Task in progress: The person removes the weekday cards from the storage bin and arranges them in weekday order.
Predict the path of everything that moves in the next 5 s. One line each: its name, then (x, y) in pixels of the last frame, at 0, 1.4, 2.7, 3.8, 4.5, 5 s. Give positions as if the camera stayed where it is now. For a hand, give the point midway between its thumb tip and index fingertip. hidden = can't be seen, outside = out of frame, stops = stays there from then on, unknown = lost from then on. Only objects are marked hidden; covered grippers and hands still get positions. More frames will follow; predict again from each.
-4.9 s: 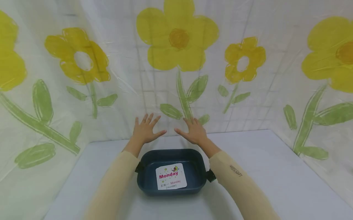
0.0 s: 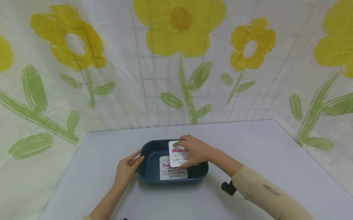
white Monday card: (183, 153) (221, 147) (217, 141) stops
right hand: (174, 157) (214, 150) (208, 144) (210, 144) (200, 142) (181, 147)

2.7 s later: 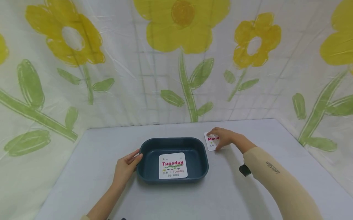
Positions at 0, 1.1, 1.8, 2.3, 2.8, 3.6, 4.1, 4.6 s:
right hand: (209, 143) (210, 144) (200, 141) (181, 146) (172, 156) (167, 167) (168, 169) (168, 169)

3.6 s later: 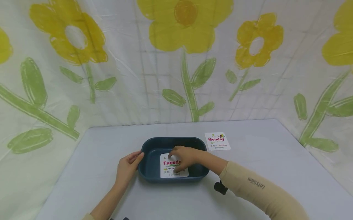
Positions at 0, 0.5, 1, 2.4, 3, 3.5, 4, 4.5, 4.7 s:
white Tuesday card: (174, 165) (174, 165) (174, 167) (175, 164) (176, 156) (194, 147) (218, 148) (236, 149) (238, 145)
right hand: (168, 166) (170, 168) (169, 169) (171, 168) (172, 161) (190, 151) (214, 152) (231, 153) (233, 149)

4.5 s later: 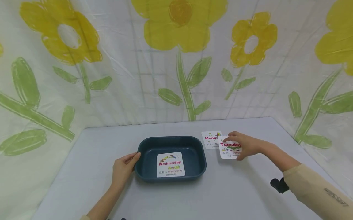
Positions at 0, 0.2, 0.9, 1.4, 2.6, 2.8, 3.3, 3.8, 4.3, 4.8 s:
white Tuesday card: (232, 147) (234, 143) (237, 138) stops
right hand: (227, 151) (230, 147) (233, 141) (232, 141) (231, 145) (235, 149) (230, 148) (216, 147) (192, 148) (174, 154)

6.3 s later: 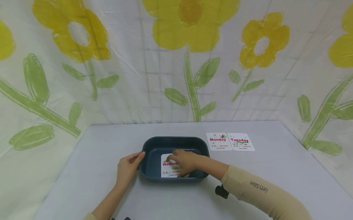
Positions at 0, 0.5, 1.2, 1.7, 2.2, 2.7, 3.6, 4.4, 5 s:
white Wednesday card: (175, 166) (174, 163) (181, 153) (203, 149) (225, 149) (238, 148) (256, 142) (263, 140) (262, 140)
right hand: (169, 169) (168, 167) (178, 158) (199, 154) (220, 153) (233, 151) (251, 146) (259, 143) (258, 143)

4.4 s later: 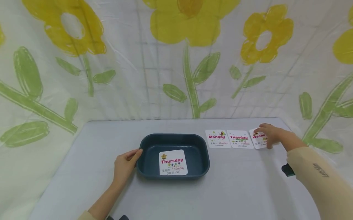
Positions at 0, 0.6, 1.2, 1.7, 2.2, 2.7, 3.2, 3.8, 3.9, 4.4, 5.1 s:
right hand: (258, 141) (258, 141) (258, 143) (259, 149) (258, 153) (237, 149) (216, 146) (189, 150) (186, 151) (176, 155) (168, 167)

